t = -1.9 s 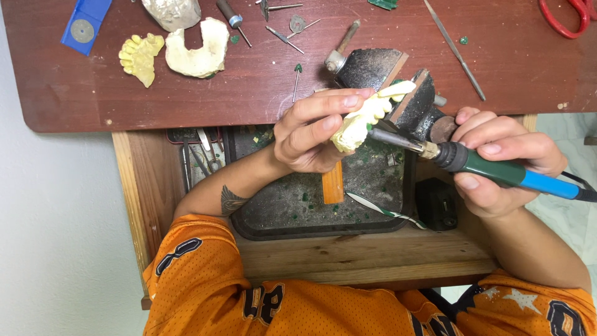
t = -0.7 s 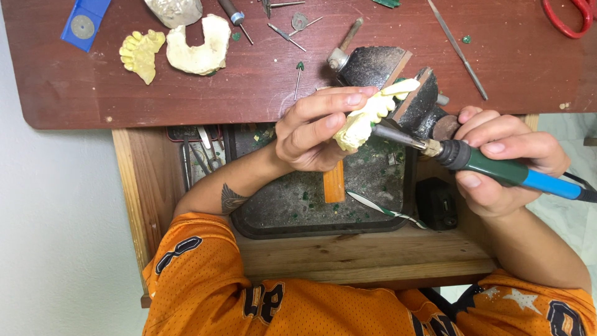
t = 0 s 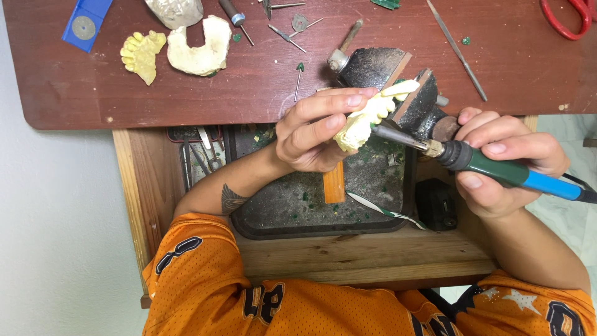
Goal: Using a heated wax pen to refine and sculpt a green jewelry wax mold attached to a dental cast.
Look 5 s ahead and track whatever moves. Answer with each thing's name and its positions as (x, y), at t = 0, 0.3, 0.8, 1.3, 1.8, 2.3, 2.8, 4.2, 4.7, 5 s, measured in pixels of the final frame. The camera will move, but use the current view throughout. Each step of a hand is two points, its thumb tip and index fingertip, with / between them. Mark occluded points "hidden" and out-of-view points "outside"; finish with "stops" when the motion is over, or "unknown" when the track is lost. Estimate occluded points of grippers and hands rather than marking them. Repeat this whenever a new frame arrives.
yellow dental cast with green wax teeth: (371, 113) (370, 113) (370, 113) (365, 115) (353, 119) (351, 122) (360, 119) (375, 110) stops
green and blue heated wax pen: (482, 163) (482, 163) (480, 166) (490, 166) (511, 163) (511, 164) (516, 148) (516, 148) (489, 163) (487, 162)
left hand: (356, 148)/(345, 124) (355, 147)/(345, 123) (354, 147)/(344, 123) (353, 145)/(327, 120) (348, 132)/(307, 117) (352, 136)/(305, 130) (354, 143)/(331, 130) (357, 145)/(349, 132) stops
right hand: (464, 175)/(498, 152) (462, 175)/(496, 154) (460, 177)/(493, 155) (471, 177)/(506, 153) (500, 174)/(529, 149) (501, 175)/(526, 150) (506, 152)/(535, 132) (506, 151)/(534, 132) (471, 172)/(505, 150) (469, 172)/(503, 151)

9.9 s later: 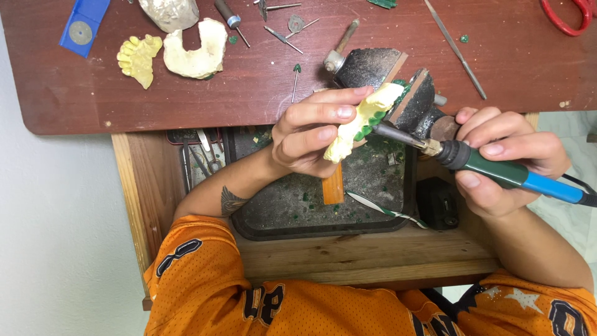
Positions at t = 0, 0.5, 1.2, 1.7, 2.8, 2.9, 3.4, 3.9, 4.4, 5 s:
yellow dental cast with green wax teeth: (363, 118) (362, 118) (362, 117) (360, 116) (341, 129) (341, 129) (352, 136) (361, 145) (362, 140) (365, 138)
green and blue heated wax pen: (482, 164) (482, 164) (482, 163) (480, 163) (496, 172) (496, 169) (513, 152) (515, 148) stops
left hand: (357, 147)/(336, 136) (351, 153)/(336, 137) (353, 151)/(335, 135) (361, 142)/(334, 135) (356, 130)/(308, 146) (357, 128)/(311, 148) (367, 135)/(350, 155) (371, 144)/(356, 156) (363, 150)/(357, 151) (366, 142)/(347, 142)
right hand: (463, 172)/(499, 151) (462, 172)/(499, 151) (462, 172)/(498, 150) (460, 170)/(496, 150) (481, 184)/(516, 159) (482, 179)/(516, 156) (500, 156)/(530, 137) (504, 153)/(533, 132) stops

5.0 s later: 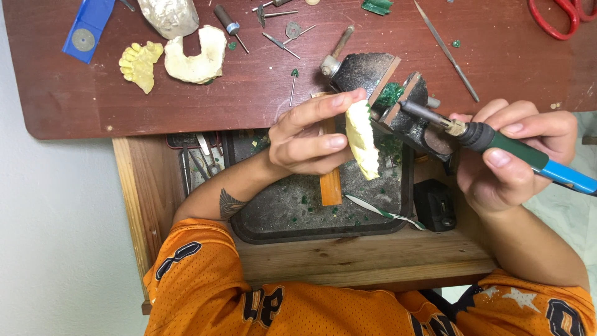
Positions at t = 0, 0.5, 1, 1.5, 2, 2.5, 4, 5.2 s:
green and blue heated wax pen: (503, 146) (482, 159) (481, 159) (481, 158) (481, 159) (481, 159) (480, 158) (501, 146)
right hand: (494, 148)/(522, 131) (464, 169)/(497, 148) (463, 167)/(496, 146) (463, 166)/(496, 146) (462, 167)/(496, 147) (461, 167)/(499, 146) (459, 166)/(498, 146) (492, 149)/(521, 131)

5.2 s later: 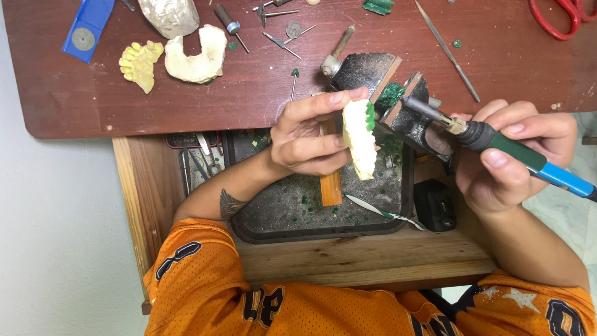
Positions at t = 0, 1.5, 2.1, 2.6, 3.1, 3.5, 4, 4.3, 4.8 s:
green and blue heated wax pen: (502, 147) (482, 162) (481, 163) stops
right hand: (493, 149)/(522, 132) (462, 169)/(498, 149) (461, 170)/(498, 151) (460, 172)/(499, 151) (461, 172)/(499, 151) (461, 171)/(500, 152) (459, 172)/(496, 152) stops

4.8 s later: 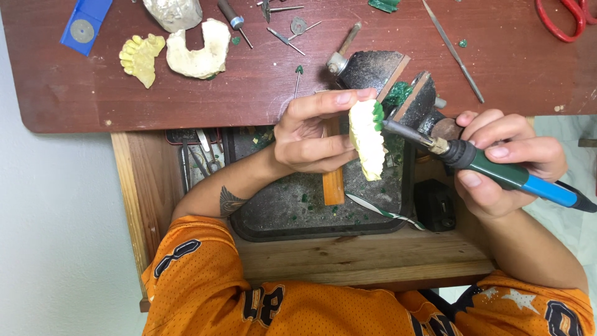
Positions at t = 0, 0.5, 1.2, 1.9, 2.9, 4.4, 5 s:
yellow dental cast with green wax teeth: (368, 139) (368, 139) (366, 139) (353, 128) (350, 121) (351, 136) (356, 139)
green and blue heated wax pen: (485, 166) (487, 167) (487, 167) (508, 156) stops
left hand: (369, 141)/(355, 143) (372, 141)/(356, 144) (372, 140)/(357, 142) (360, 158)/(339, 133) (344, 153)/(330, 123) (364, 151)/(338, 144) (361, 142)/(343, 148)
right hand: (465, 172)/(502, 154) (467, 173)/(505, 155) (468, 174)/(504, 156) (493, 163)/(522, 141) stops

